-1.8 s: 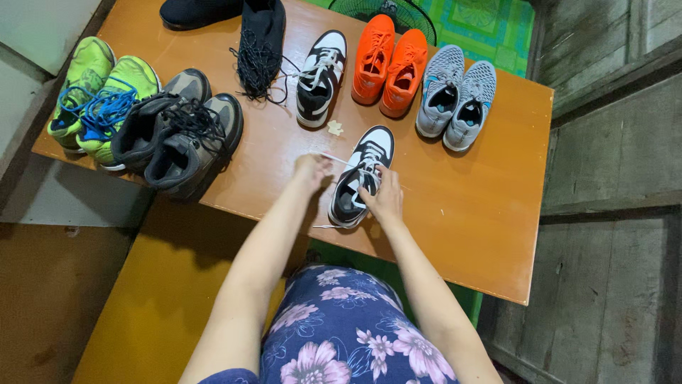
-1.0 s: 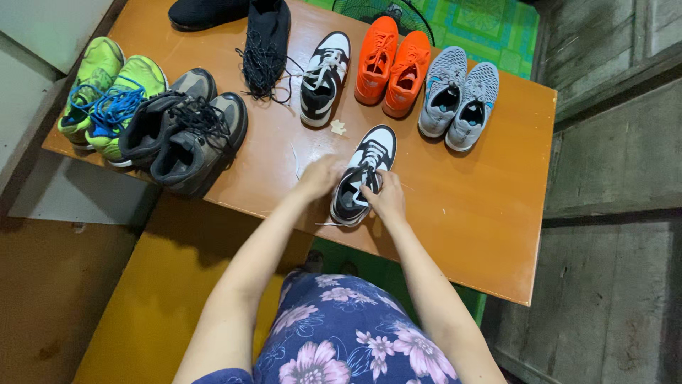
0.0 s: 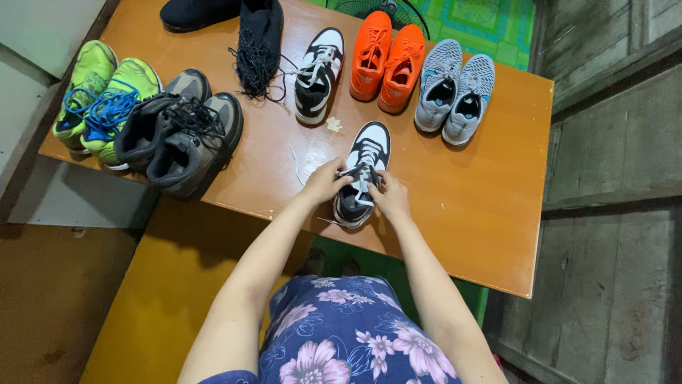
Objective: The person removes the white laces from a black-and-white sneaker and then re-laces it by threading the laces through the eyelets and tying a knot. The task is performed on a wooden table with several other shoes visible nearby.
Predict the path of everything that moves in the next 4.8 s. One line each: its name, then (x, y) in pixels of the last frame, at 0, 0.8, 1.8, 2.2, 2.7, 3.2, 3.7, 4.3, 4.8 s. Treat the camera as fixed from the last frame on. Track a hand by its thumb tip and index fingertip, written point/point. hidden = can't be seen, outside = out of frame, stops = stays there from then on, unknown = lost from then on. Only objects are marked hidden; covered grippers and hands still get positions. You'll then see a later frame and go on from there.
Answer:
black-and-white sneaker: (362, 174) (364, 172) (366, 172) (366, 159) (368, 159) (376, 185) (374, 184) stops
white shoelace: (365, 165) (367, 165) (377, 170) (413, 159) (412, 163) (411, 180) (403, 178) (376, 189) (370, 184)
left hand: (348, 180)/(342, 172) (350, 171)/(352, 158) (348, 174)/(352, 162) (346, 142)/(354, 138) (365, 169)/(366, 159) (360, 172)/(368, 169) (368, 169)/(364, 173) (358, 179)/(355, 176) (358, 179)/(360, 182)
right hand: (369, 184)/(377, 172) (370, 182)/(371, 173) (395, 180)/(391, 179) (517, 176)/(503, 183) (497, 177)/(497, 170) (499, 163)/(497, 153) (443, 162)/(443, 158) (373, 177)/(374, 172) (369, 179)/(369, 175)

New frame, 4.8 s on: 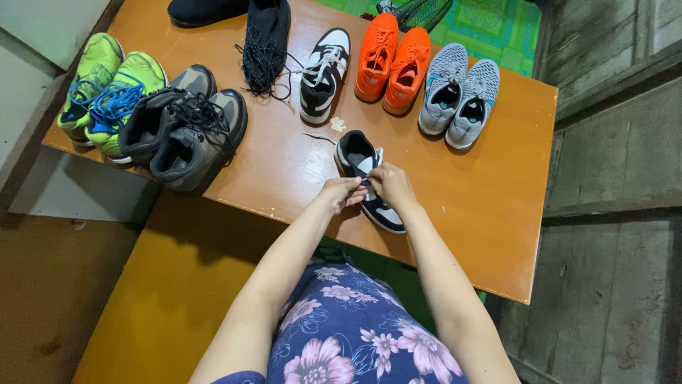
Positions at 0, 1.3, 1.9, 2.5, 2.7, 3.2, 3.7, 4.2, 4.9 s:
white shoelace: (371, 185) (390, 194) (403, 198) (355, 175) (338, 172) (400, 190) (392, 190) (395, 191) (412, 176)
left hand: (358, 179)/(361, 182) (365, 182)/(366, 184) (366, 184)/(364, 186) (280, 165)/(283, 167) (237, 159)/(238, 156) (358, 181)/(350, 177) (365, 183)/(353, 180) (351, 175)/(348, 175) (351, 166)/(348, 167)
right hand: (370, 179)/(370, 176) (372, 178)/(368, 176) (373, 180)/(372, 175) (371, 184)/(371, 166) (381, 179)/(380, 159) (389, 164)/(387, 161) (384, 163)/(387, 164) (398, 156)/(399, 150) (483, 151)/(483, 142)

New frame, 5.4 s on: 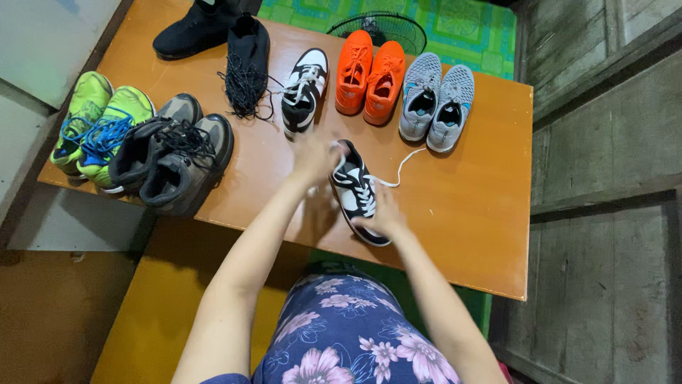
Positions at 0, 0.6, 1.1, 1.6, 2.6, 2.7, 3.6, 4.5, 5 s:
black-and-white sneaker: (359, 194) (340, 172) (345, 187) stops
white shoelace: (370, 190) (370, 190) (338, 174) (345, 165) (344, 175) (342, 175) (342, 175) (349, 177) (351, 176)
left hand: (345, 150)/(339, 139) (341, 181)/(335, 187) (344, 143)/(352, 154) (332, 178)/(329, 178) (327, 170)/(334, 170) (331, 167)/(338, 169) (342, 180)/(342, 174) (333, 176)/(333, 179) (285, 155)/(269, 146)
right hand: (354, 225)/(378, 182) (371, 195)/(372, 183) (360, 185)/(355, 186) (457, 175)/(453, 171) (370, 175)/(366, 176) (368, 174)/(364, 173) (350, 185)/(349, 185) (372, 184)/(377, 183) (423, 168)/(435, 169)

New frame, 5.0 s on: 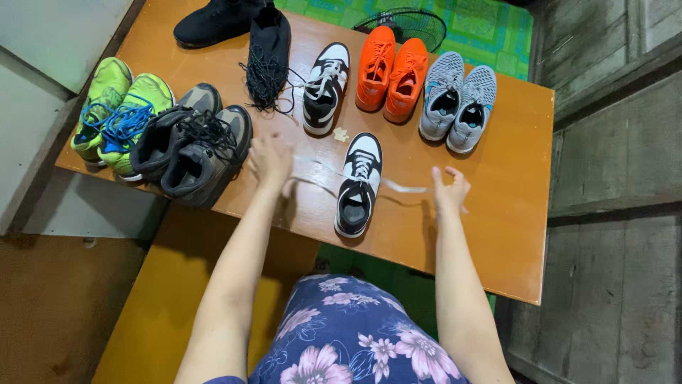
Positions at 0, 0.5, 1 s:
left hand: (295, 151)/(279, 142) (349, 192)/(353, 171) (350, 192)/(349, 178)
right hand: (434, 169)/(445, 171) (362, 197)/(367, 175) (366, 196)/(372, 184)

